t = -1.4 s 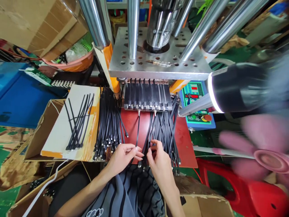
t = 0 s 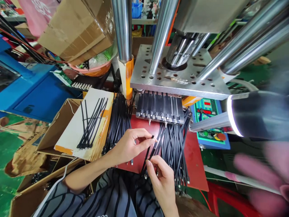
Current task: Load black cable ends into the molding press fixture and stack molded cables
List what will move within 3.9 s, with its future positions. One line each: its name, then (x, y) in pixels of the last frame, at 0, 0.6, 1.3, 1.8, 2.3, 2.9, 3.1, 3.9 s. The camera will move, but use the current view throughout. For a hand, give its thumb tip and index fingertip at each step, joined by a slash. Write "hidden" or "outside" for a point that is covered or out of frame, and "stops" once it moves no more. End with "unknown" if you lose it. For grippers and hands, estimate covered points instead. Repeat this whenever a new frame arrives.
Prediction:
flat black cable: (147, 154) (149, 150) (174, 113) (177, 111) (177, 111) hidden hidden hidden
flat black cable: (149, 159) (152, 153) (178, 111) (180, 111) (181, 109) (179, 109) stops
left hand: (157, 139)/(156, 144) (162, 131)/(161, 135) (167, 121)/(173, 114) (170, 123)/(176, 119) (174, 123)/(174, 119) (177, 128)/(179, 117) (177, 129)/(178, 117) (179, 115)/(177, 102)
right hand: (148, 161)/(147, 166) (142, 161)/(147, 172) (175, 103)/(184, 110) (174, 102)/(182, 108) (176, 103)/(175, 101) (176, 103)/(175, 102) unknown

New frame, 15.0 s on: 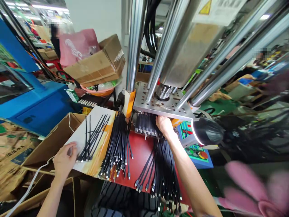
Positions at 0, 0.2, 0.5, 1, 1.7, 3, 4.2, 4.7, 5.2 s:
bunch of molded black cables: (147, 124) (148, 123) (154, 125) (155, 190) outside (95, 135) stops
flat black cable: hidden hidden hidden hidden hidden (130, 163) (136, 164) (148, 163) (144, 164)
flat black cable: hidden hidden hidden hidden hidden hidden (138, 175) (151, 170) (154, 171)
right hand: (157, 116)/(157, 112) (158, 112)/(156, 110) (170, 136)/(169, 133) (173, 174)/(178, 164) outside (132, 174)/(132, 177) (137, 205)/(139, 215) (146, 170)/(147, 184) (150, 171)/(145, 167)

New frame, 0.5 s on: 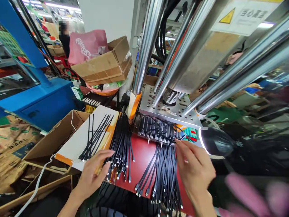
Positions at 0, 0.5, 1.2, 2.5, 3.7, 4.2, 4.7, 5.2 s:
bunch of molded black cables: (158, 130) (156, 198) outside (96, 135) stops
flat black cable: hidden hidden hidden (131, 167) (137, 169) (149, 170) (146, 172) (143, 166)
flat black cable: hidden hidden hidden hidden (139, 180) (153, 178) (156, 179) (146, 171)
left hand: (107, 162)/(112, 154) (157, 216)/outside outside (102, 179)/(101, 165) (139, 181)/(142, 190) (148, 195)/(149, 194) (156, 163)/(159, 165) (154, 151)/(153, 157)
right hand: (175, 143)/(174, 140) (177, 184)/(184, 174) outside (132, 179)/(132, 181) (137, 211)/outside (149, 176)/(149, 191) (153, 178)/(148, 172) (142, 170)/(146, 182)

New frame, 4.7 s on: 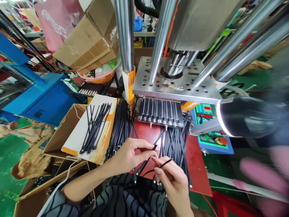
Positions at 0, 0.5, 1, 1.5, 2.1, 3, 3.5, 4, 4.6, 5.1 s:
flat black cable: (146, 161) (142, 155) (140, 108) stops
flat black cable: (159, 167) (146, 160) (145, 115) (146, 109) (148, 111) (145, 110) stops
flat black cable: hidden hidden (130, 153) (130, 153) (130, 153) (131, 148) (127, 154) (137, 151) (137, 151) (138, 158)
flat black cable: hidden hidden (146, 150) (146, 150) (146, 150) (146, 150) (146, 150) (149, 152) (142, 159) (139, 157)
flat black cable: hidden hidden hidden hidden hidden (143, 149) (143, 149) (150, 150) (149, 153) (149, 153)
left hand: (156, 152)/(161, 154) (154, 139)/(153, 144) (143, 102)/(144, 99) (141, 122)/(146, 117) (148, 127)/(148, 113) (119, 184)/(123, 184) (127, 168)/(131, 172) (137, 167)/(137, 170) (142, 167)/(140, 175) (139, 172)/(145, 179)
right hand: (155, 166)/(150, 161) (143, 159)/(149, 170) (146, 115)/(152, 122) (144, 102)/(147, 106) (155, 113)/(148, 108) (135, 177)/(132, 175) (135, 183)/(139, 180) (149, 171)/(150, 174) (149, 177)/(148, 180) (145, 205)/(142, 201)

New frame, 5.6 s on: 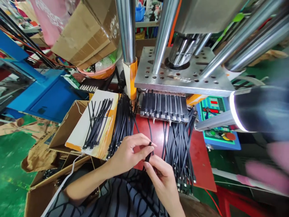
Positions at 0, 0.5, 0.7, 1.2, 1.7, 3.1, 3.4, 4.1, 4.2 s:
flat black cable: (147, 156) (148, 155) (147, 156) (152, 107) stops
flat black cable: (149, 158) (152, 160) (151, 161) (160, 128) (160, 105) (159, 106) stops
flat black cable: (135, 124) (135, 124) (135, 124) (135, 124) (135, 124) (135, 124) (137, 130) (144, 150) (142, 149)
flat black cable: (150, 133) (150, 133) (150, 133) (150, 133) (150, 133) (150, 133) (150, 133) (149, 151) (147, 154)
left hand: (153, 150)/(156, 148) (159, 152)/(157, 152) (163, 148)/(156, 146) (156, 101)/(155, 101) (152, 119)/(157, 113) (160, 94)/(161, 92) (133, 166)/(138, 160) (146, 168)/(148, 175) (147, 164)/(150, 170)
right hand: (146, 162)/(145, 171) (149, 159)/(147, 164) (150, 155)/(150, 161) (159, 127)/(169, 136) (155, 98)/(161, 103) (165, 93)/(161, 90) (143, 141)/(143, 142) (151, 182)/(147, 195) (146, 190)/(141, 204)

